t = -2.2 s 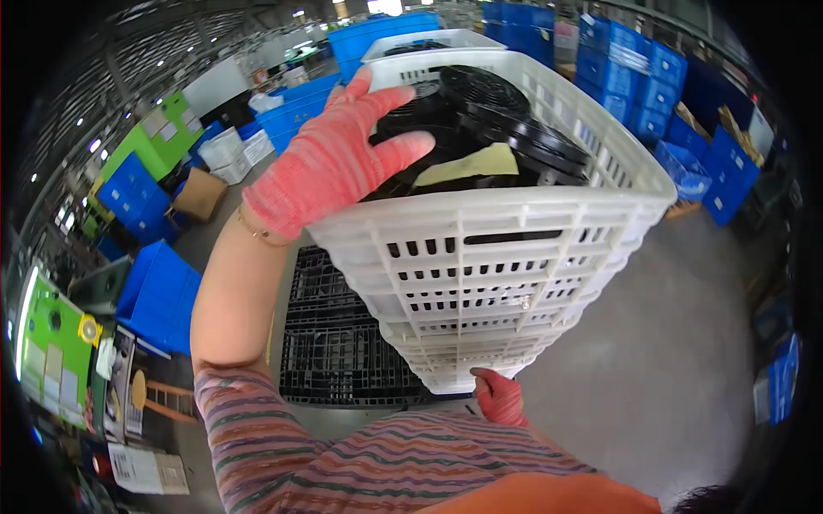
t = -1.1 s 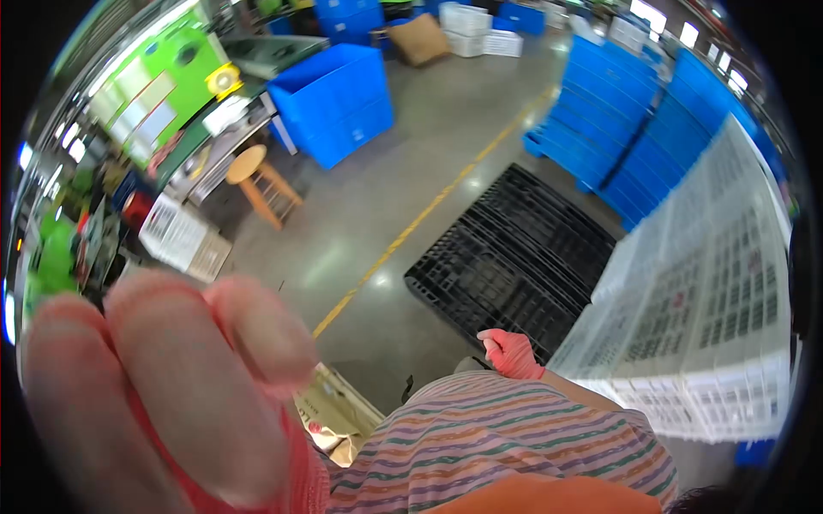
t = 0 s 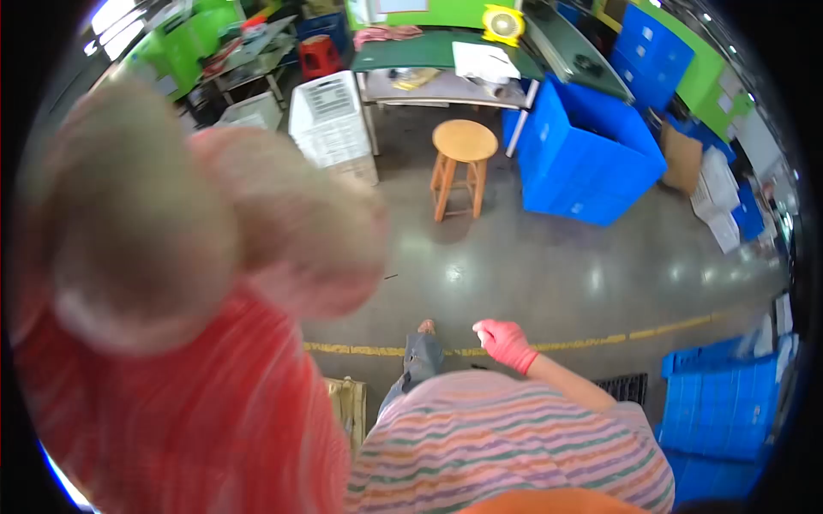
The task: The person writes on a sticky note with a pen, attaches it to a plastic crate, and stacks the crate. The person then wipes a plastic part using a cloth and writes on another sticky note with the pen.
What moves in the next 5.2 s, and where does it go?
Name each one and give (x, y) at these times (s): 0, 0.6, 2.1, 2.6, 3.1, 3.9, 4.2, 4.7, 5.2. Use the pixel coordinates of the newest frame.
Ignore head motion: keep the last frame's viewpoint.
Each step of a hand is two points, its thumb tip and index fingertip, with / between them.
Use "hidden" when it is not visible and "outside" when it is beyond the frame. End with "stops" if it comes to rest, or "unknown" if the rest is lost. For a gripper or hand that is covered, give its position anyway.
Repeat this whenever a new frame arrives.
yellow sticky note: hidden hidden hidden hidden hidden (518, 86) (495, 60) (477, 56) (477, 59)
left hand: outside/(51, 329) (462, 37)/(436, 8) (514, 96)/(511, 94) (505, 106)/(501, 104) (489, 103)/(494, 99) (477, 75)/(481, 74) (488, 60)/(490, 49) (477, 50)/(477, 53) (471, 55)/(475, 54)
right hand: (482, 336)/(477, 334) (548, 314)/(549, 321) (538, 116)/(536, 121) (530, 102)/(527, 105) (501, 101)/(500, 102) (524, 88)/(524, 87) (508, 59)/(503, 58) (496, 57)/(498, 55) (493, 63)/(495, 61)

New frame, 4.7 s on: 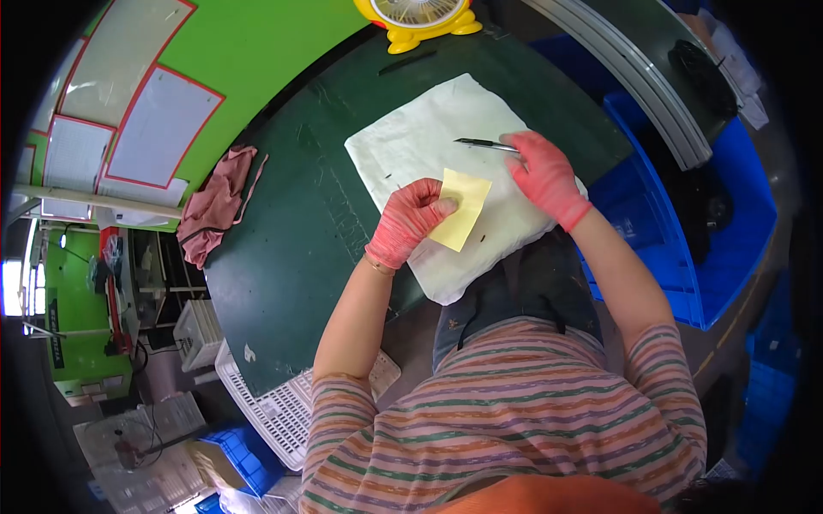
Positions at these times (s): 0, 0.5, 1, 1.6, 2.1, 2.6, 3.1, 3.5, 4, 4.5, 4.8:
thin black pen: (489, 144) (489, 154) (485, 152) hidden hidden hidden (503, 161) stops
pink checkered apron: (216, 206) (216, 206) (216, 206) (216, 206) (205, 216) (215, 232) (221, 253) (235, 252) stops
left hand: (455, 203)/(454, 199) (438, 210)/(449, 205) (424, 229)/(435, 219) (428, 230)/(423, 219) (395, 212)/(395, 188) (391, 194)/(391, 185) (242, 234)/(227, 228) (237, 237)/(235, 236) (226, 245)/(226, 247) (219, 247)/(208, 257) (237, 239)/(231, 246)
right hand: (511, 162)/(507, 144) (498, 165)/(499, 154) (486, 139)/(484, 128) (334, 183)/(331, 181) (197, 246)/(192, 244) (200, 250)/(197, 254) (225, 224)/(222, 221) (231, 231)/(223, 228) (229, 225)/(228, 220) (240, 210)/(238, 207) (239, 225)/(225, 228)

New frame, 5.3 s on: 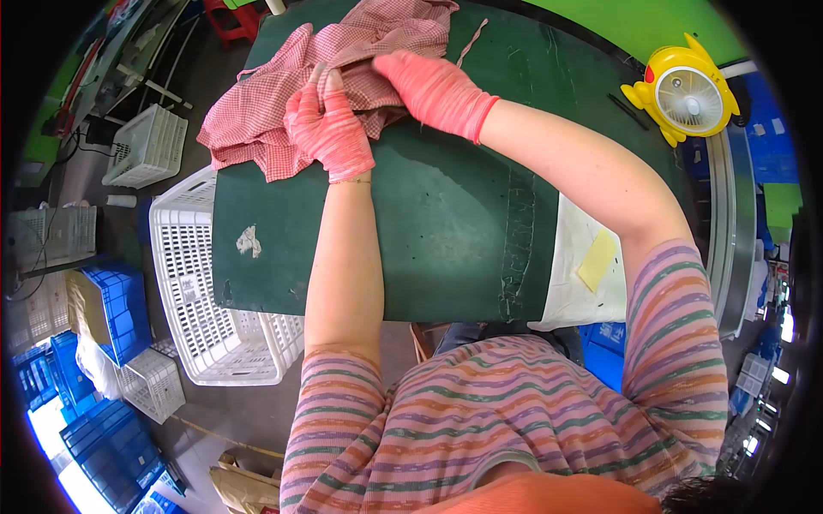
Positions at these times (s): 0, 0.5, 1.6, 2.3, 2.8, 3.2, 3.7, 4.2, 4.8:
pink checkered apron: (321, 87) (317, 85) (343, 70) stops
black marker pen: hidden hidden (614, 288) (663, 332) (636, 264) (618, 265) stops
black marker cap: hidden hidden hidden (591, 314) (573, 298) stops
left hand: (336, 73)/(323, 69) (340, 75)/(325, 73) (527, 191)/(545, 162) (584, 322)/(591, 313) (563, 303)/(573, 290) (559, 303)/(566, 290) (558, 303)/(568, 289) (561, 301)/(567, 289) (564, 300)/(566, 288)
right hand: (396, 89)/(379, 74) (378, 72)/(370, 68) (592, 243)/(579, 258) (659, 313)/(638, 328) (623, 245)/(608, 251) (596, 259)/(598, 264) (592, 261)/(595, 262) (592, 262)/(594, 260) (595, 252)/(597, 253)

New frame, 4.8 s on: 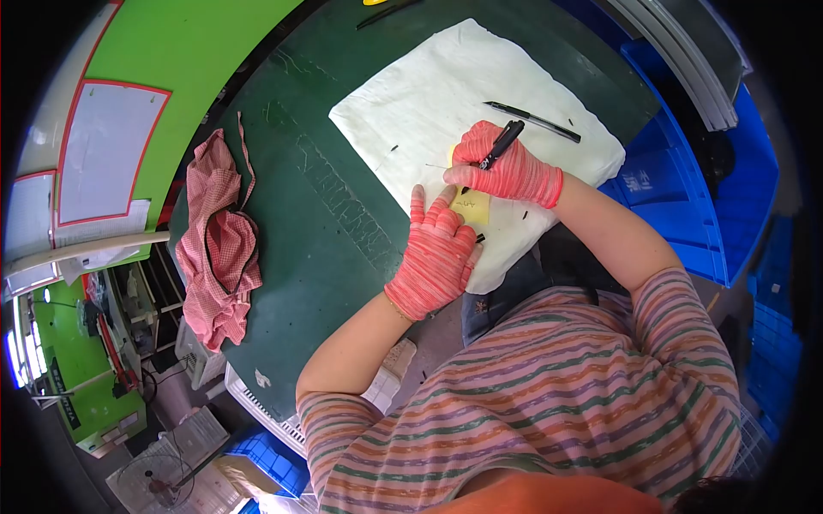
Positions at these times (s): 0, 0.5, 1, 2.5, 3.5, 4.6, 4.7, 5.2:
black marker pen: (494, 154) (493, 158) (492, 157) (493, 150) (492, 147) (490, 151) (488, 151) (517, 129)
right hand: (455, 180)/(462, 175) (452, 188)/(461, 183) (456, 185)/(450, 181) (456, 178)/(452, 172) (462, 176)/(456, 171) (457, 185)/(455, 181) (459, 182)/(457, 180) (461, 146)/(466, 145)

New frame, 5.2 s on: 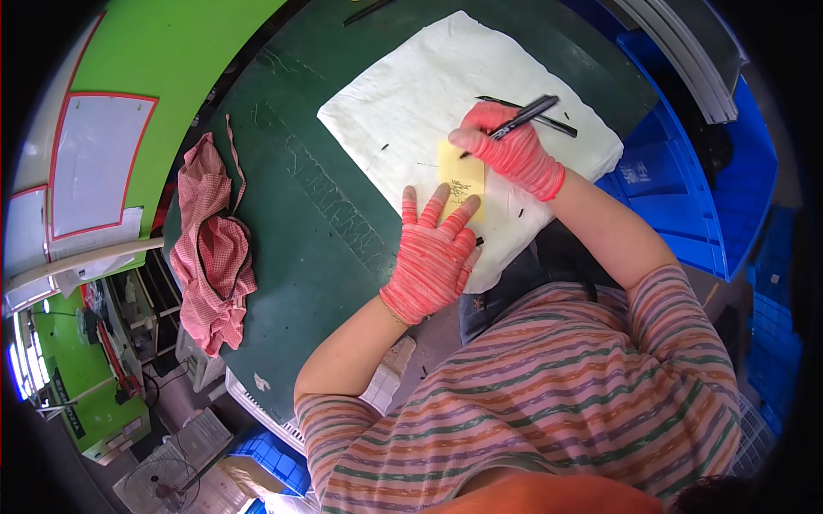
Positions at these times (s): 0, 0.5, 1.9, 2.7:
right hand: (453, 145)/(458, 143) (466, 130)/(465, 138) (464, 151)/(464, 145) (463, 151)/(467, 146)

